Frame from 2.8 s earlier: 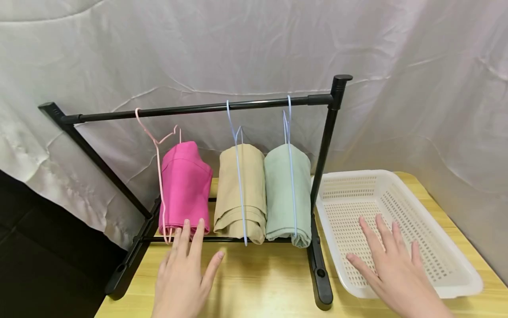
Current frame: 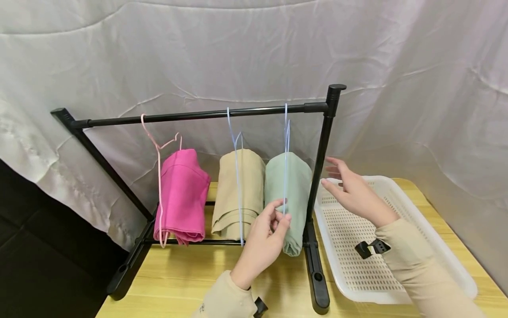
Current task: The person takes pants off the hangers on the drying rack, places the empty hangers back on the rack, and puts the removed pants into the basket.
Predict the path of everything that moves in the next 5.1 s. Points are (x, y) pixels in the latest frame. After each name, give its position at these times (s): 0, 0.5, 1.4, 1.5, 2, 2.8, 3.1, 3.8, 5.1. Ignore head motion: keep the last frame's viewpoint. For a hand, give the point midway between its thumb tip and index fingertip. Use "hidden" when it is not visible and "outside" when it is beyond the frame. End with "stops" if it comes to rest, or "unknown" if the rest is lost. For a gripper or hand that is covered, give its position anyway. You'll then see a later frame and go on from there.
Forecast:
mint green folded pants: (289, 196) (291, 199) (292, 202) (292, 202) (291, 202) (291, 202) (290, 201) (287, 202) (283, 207)
light blue wire hanger: (287, 170) (285, 169) (283, 167) (283, 167) (282, 165) (280, 161) (278, 157) (272, 155) (269, 158)
left hand: (291, 209) (287, 206) (284, 195) (284, 194) (280, 193) (277, 189) (274, 186) (267, 187) (259, 197)
right hand: (325, 168) (323, 163) (318, 152) stops

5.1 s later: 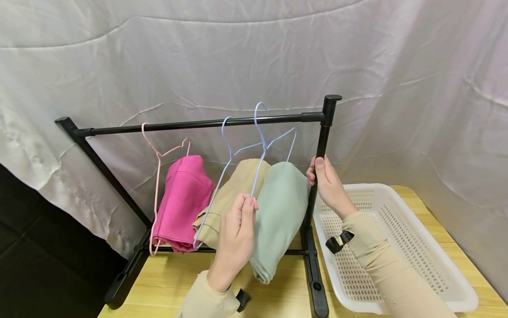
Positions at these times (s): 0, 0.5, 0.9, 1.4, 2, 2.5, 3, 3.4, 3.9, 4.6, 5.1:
mint green folded pants: (280, 215) (279, 223) (279, 231) (279, 238) (278, 242) (278, 241) (277, 236) (278, 236) (284, 240) (286, 243) (289, 243)
light blue wire hanger: (266, 165) (267, 173) (267, 182) (267, 190) (265, 191) (262, 185) (259, 180) (256, 180) (257, 181) (257, 188) (262, 192)
left hand: (256, 205) (255, 216) (257, 226) (258, 233) (254, 237) (251, 235) (248, 233) (246, 231) (247, 231) (247, 235) (252, 239)
right hand: (316, 163) (316, 163) (316, 162) (315, 164) (317, 196) (312, 212) (297, 221) (296, 222) (299, 217) stops

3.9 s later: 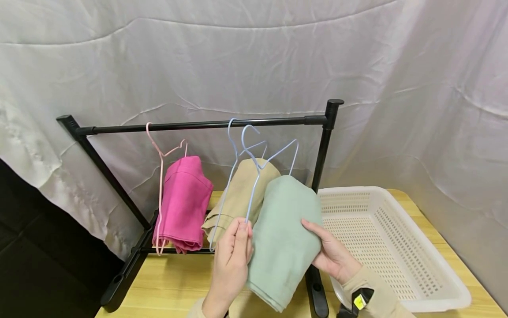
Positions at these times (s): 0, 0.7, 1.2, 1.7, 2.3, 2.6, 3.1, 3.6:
mint green folded pants: (285, 240) (288, 243) (290, 244) (290, 242) (292, 240) (293, 239) (296, 238) (298, 237)
light blue wire hanger: (261, 181) (261, 188) (266, 192) (266, 194) (263, 194) (261, 194) (258, 195) (256, 195)
left hand: (251, 230) (251, 234) (256, 239) (257, 241) (254, 241) (252, 242) (250, 243) (248, 243)
right hand: (300, 218) (300, 217) (300, 215) (298, 215) (303, 211) (304, 210) (309, 208) (313, 207)

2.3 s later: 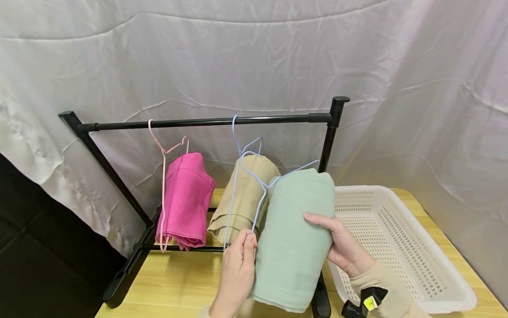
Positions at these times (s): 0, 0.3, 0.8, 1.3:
right hand: (306, 210) (308, 210) (313, 208) (317, 206)

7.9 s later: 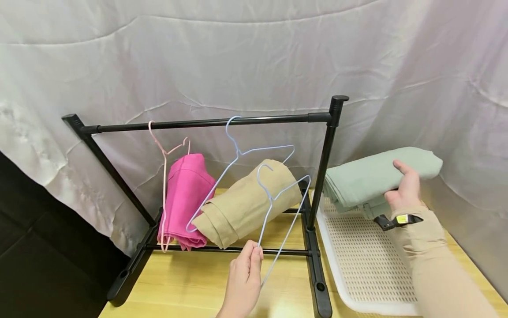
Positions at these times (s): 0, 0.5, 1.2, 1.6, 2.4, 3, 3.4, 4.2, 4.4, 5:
mint green folded pants: hidden hidden (381, 208) (378, 211) (380, 235) (386, 244) stops
light blue wire hanger: (279, 218) (278, 218) (275, 218) (277, 218) (276, 219) (277, 218) (278, 217) (271, 199) (269, 191) (270, 176)
left hand: (264, 253) (265, 254) (264, 255) (265, 256) (264, 256) (265, 256) (266, 254) (259, 236) (257, 228) (256, 211)

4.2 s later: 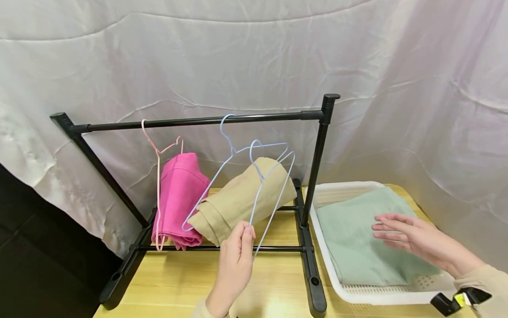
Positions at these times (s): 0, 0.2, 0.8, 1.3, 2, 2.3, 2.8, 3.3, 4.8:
light blue wire hanger: (266, 196) (264, 188) (264, 174) (268, 164) (274, 161) (278, 164) (283, 168) (293, 172) (286, 172)
left hand: (255, 233) (252, 225) (252, 208) (253, 199) (261, 186) (267, 187) (274, 192) (282, 197) (279, 204)
right hand: (380, 220) (368, 208) (329, 182) (316, 176) (307, 178) stops

